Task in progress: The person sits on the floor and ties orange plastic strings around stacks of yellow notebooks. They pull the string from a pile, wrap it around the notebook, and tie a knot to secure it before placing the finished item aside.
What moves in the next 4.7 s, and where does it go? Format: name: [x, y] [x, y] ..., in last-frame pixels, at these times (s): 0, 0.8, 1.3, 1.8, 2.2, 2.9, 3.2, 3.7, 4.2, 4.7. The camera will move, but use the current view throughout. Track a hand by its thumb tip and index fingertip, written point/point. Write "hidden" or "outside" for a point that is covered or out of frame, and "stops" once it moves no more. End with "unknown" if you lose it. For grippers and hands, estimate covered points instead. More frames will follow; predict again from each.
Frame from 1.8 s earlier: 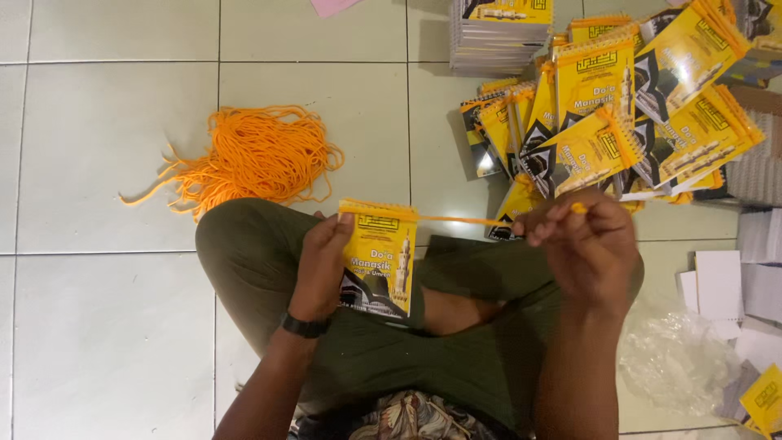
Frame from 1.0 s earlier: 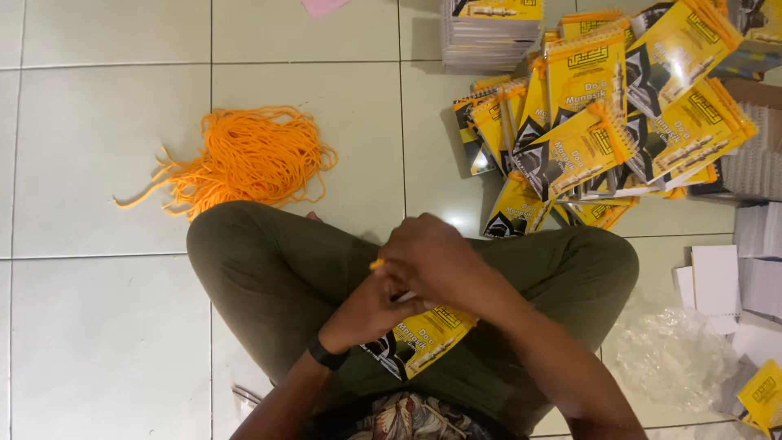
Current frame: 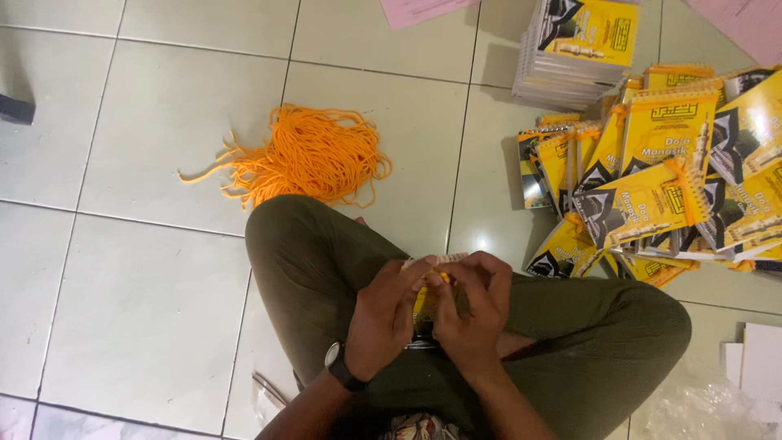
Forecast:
yellow spiral notebook: [428, 303] [421, 297] [408, 301] [374, 314] [386, 306] [436, 288] [612, 211] [728, 141] stops
orange string: [434, 277] [424, 283] [417, 286] [388, 277] [398, 269] [426, 247] hidden hidden hidden hidden
orange string: hidden hidden hidden hidden hidden hidden hidden hidden [264, 90] [478, 278]
left hand: [411, 287]/[434, 260] [402, 299]/[413, 288] [383, 304]/[399, 302] [374, 287]/[379, 280] [381, 278]/[390, 272] [403, 246]/[407, 239] [437, 225]/[414, 190] [310, 190]/[310, 166] [248, 66]/[250, 18] [485, 242]/[496, 252]
right hand: [441, 274]/[442, 264] [438, 285]/[431, 288] [436, 303]/[420, 288] [403, 281]/[390, 273] [417, 277]/[413, 273] [452, 292]/[495, 256] [642, 248]/[640, 250] [541, 231]/[539, 223] [536, 229]/[533, 224] [481, 264]/[466, 269]

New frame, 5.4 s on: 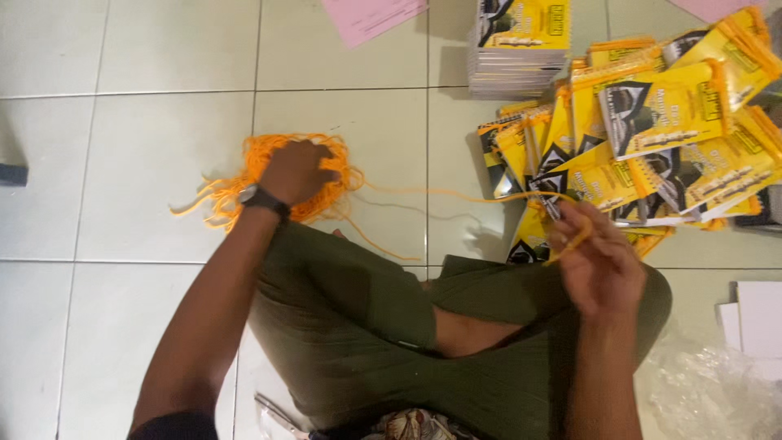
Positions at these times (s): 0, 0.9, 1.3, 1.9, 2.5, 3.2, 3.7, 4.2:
orange string: [483, 199] [439, 207] [441, 208] [453, 184] [453, 201] [462, 204] [460, 210] [482, 195]
yellow spiral notebook: hidden [520, 50] [500, 47] [513, 31] [521, 53] [426, 153] [430, 162] [439, 171]
yellow spiral notebook: [523, 23] [477, 60] [471, 87] [517, 75] [519, 87] [442, 179] stops
stack of yellow notebooks: [519, 48] [519, 48] [519, 48] [519, 48] [523, 40] [402, 90] [400, 83] [400, 83]
left hand: [339, 176]/[332, 158] [454, 83]/[440, 81] [460, 99]/[458, 90] [453, 5]/[455, 28] outside/[499, 34] [322, 74]/[348, 101] [453, 190]/[452, 151] [432, 158]/[434, 144]
right hand: [596, 244]/[581, 207] [515, 216]/[510, 217] [510, 221]/[503, 223] outside [554, 31]/[546, 42] [443, 60]/[446, 87] [496, 201]/[494, 196] [533, 186]/[531, 182]

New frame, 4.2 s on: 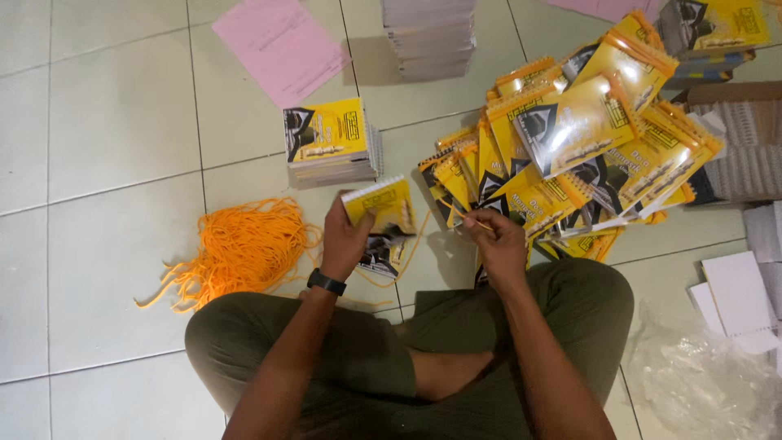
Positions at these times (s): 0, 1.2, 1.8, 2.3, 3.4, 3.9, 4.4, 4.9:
orange string: [422, 232] [446, 230] [436, 231] [429, 230] [421, 229] [430, 233] stops
yellow spiral notebook: [381, 214] [404, 238] [406, 237] [405, 235] [407, 238] stops
left hand: [366, 206]/[367, 192] [391, 238]/[394, 225] stops
right hand: [466, 215]/[464, 211] [463, 221]/[459, 224] [446, 225]/[441, 233] [441, 227]/[440, 240] [407, 243]/[436, 193] [449, 233]/[445, 203] [460, 222]/[458, 200] [455, 229]/[451, 210]

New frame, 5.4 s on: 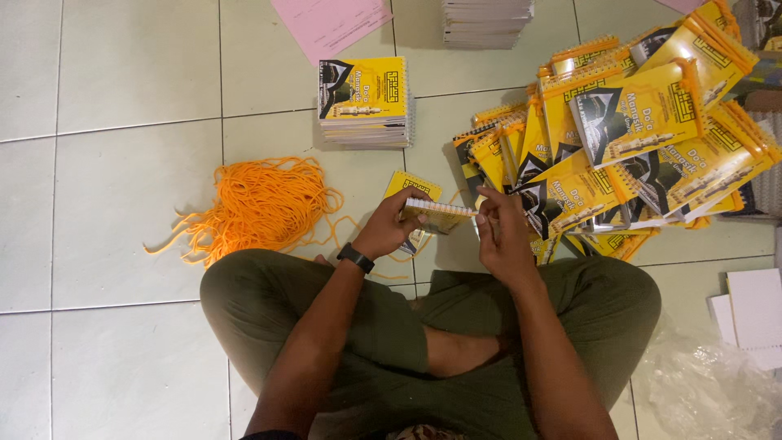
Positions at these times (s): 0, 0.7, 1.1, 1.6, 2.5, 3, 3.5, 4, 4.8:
orange string: [469, 213] [461, 211] [453, 205] [430, 202] [423, 202] [436, 205] [426, 209] [427, 223] [426, 236]
yellow spiral notebook: [437, 215] [434, 215] [434, 212] [427, 212] [360, 231] stops
left hand: [422, 216]/[429, 200] [422, 216]/[429, 199] [424, 213]/[430, 197] [404, 204]/[403, 197] [298, 154]/[299, 155] [350, 185]/[350, 173] [416, 228]/[416, 227] [420, 227]/[424, 223] [425, 239]/[430, 237]
right hand: [481, 216]/[479, 192] [476, 214]/[473, 187] [438, 222]/[462, 179] [456, 214]/[459, 180] [419, 271]/[414, 265] [426, 282]/[426, 280] [446, 234]/[441, 218] [428, 229]/[430, 223] [426, 241]/[426, 227]

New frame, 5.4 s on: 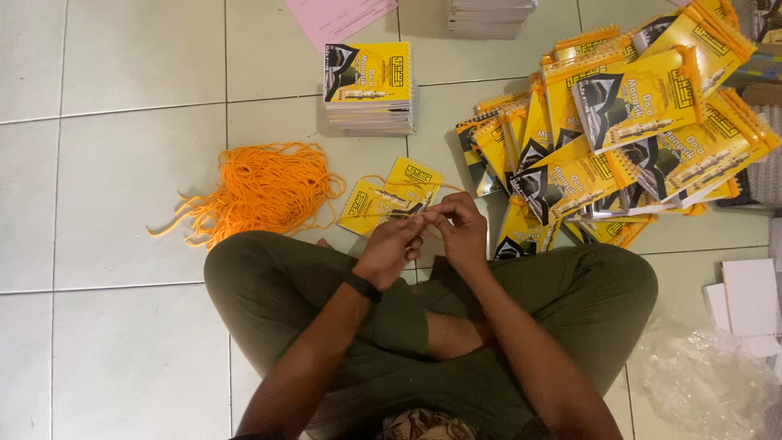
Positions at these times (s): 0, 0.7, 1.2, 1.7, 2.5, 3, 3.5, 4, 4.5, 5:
left hand: [422, 216]/[431, 224] [422, 228]/[417, 225] [416, 216]/[413, 212] [421, 224]/[427, 214] [417, 224]/[424, 218] [419, 221]/[415, 217] [415, 227]/[410, 222] [421, 235]/[423, 210] [418, 240]/[414, 237] [410, 234]/[409, 229]
right hand: [426, 212]/[430, 210] [420, 222]/[425, 225] [426, 212]/[426, 217] [427, 216]/[430, 216] [430, 217]/[426, 217] [422, 222]/[421, 220] [418, 221]/[420, 221] [429, 226]/[427, 226] [422, 224]/[424, 234] [437, 220]/[439, 219]

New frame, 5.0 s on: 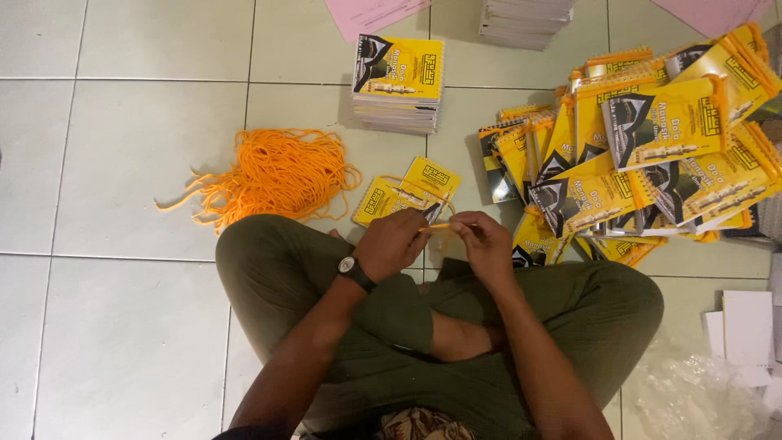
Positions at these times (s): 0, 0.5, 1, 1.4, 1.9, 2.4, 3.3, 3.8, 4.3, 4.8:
orange string: [437, 226] [448, 228] [443, 230] [446, 230] [437, 219] [541, 332] [549, 298] [492, 270] [450, 249] [417, 232]
yellow spiral notebook: [385, 205] [385, 205] [385, 205] [385, 205] [385, 205] [458, 281] [481, 248] [478, 245] [411, 205] [405, 244]
left hand: [428, 232]/[427, 227] [435, 243]/[433, 239] [434, 240]/[431, 236] [437, 244]/[436, 243] [428, 210]/[425, 204] [409, 225]/[446, 195] [463, 241]/[462, 221] [441, 261]/[468, 249] [402, 181]/[399, 184] [385, 227]/[396, 213]
right hand: [455, 220]/[456, 220] [466, 214]/[466, 228] [456, 223]/[453, 245] [460, 219]/[460, 242] [448, 223]/[429, 217] [723, 293]/[684, 274] [714, 298]/[675, 280] unknown

